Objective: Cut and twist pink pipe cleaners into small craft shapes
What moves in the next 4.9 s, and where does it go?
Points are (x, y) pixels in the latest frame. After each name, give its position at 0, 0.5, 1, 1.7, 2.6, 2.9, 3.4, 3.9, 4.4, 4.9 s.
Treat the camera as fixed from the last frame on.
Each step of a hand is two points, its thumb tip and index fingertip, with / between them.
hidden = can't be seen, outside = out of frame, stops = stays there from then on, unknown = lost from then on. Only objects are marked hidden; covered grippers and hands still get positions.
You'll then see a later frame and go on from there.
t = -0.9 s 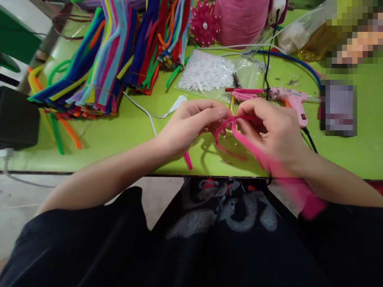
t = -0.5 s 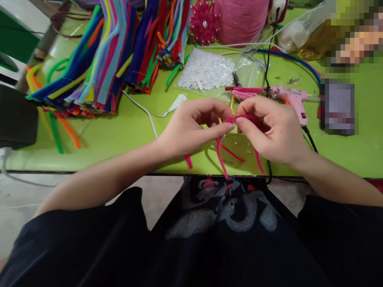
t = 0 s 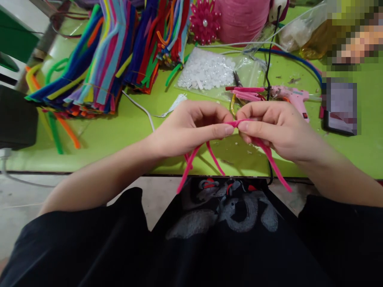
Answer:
twisted pink pipe cleaners: (236, 124) (236, 130) (237, 133) (231, 104) (238, 119) (238, 122) (240, 120) (238, 129) (239, 123) (241, 121)
left hand: (240, 131)/(232, 135) (247, 135)/(230, 141) (250, 144)/(232, 152) (229, 114)/(228, 119) (235, 125)/(237, 123) (238, 128)/(238, 130) (240, 130)/(239, 131) (250, 142)/(226, 140) (249, 135)/(226, 136) (248, 133)/(226, 131)
right hand: (230, 128)/(239, 132) (240, 133)/(243, 137) (231, 135)/(233, 131) unknown

